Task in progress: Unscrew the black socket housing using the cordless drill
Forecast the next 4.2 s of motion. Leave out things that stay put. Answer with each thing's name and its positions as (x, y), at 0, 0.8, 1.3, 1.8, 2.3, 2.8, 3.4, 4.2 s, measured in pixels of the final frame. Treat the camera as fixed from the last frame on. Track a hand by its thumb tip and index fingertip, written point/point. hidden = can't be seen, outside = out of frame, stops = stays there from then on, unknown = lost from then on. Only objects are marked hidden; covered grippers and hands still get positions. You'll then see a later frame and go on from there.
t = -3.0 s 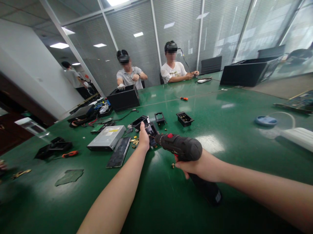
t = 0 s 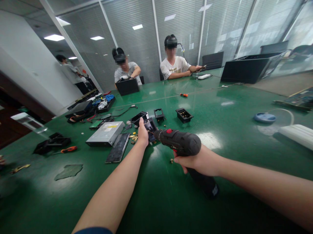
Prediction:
right hand: (174, 165)/(176, 158) (175, 164)/(176, 157) (175, 165)/(172, 157) (174, 165)/(166, 153) (174, 165)/(167, 152) (175, 165)/(169, 153) (174, 164)/(166, 152) (175, 165)/(172, 157)

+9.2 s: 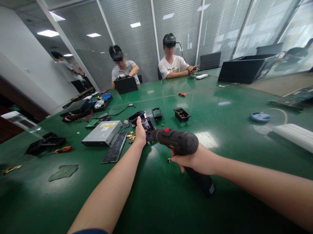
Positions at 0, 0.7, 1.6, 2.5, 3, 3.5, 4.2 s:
right hand: (173, 164)/(171, 156) (172, 165)/(172, 158) (172, 165)/(168, 156) (171, 164)/(163, 152) stops

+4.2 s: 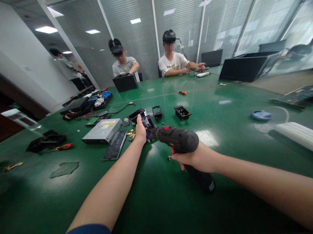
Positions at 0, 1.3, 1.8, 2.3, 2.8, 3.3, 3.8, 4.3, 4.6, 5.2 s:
right hand: (171, 161)/(165, 150) (171, 162)/(167, 153) (171, 162)/(165, 151) (171, 162)/(164, 150) (171, 161)/(169, 154) (171, 161)/(167, 152) (171, 161)/(169, 153) (172, 161)/(167, 151) (172, 162)/(172, 156) (172, 162)/(167, 152)

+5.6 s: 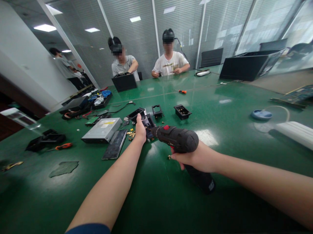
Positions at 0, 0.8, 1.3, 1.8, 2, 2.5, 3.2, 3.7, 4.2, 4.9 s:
right hand: (172, 162)/(173, 154) (170, 162)/(172, 154) (162, 157)/(159, 142) (164, 155)/(160, 143) (165, 156)/(161, 144) (171, 159)/(173, 153) (171, 161)/(170, 150) (169, 160)/(163, 148) (170, 161)/(163, 149) (171, 162)/(166, 152)

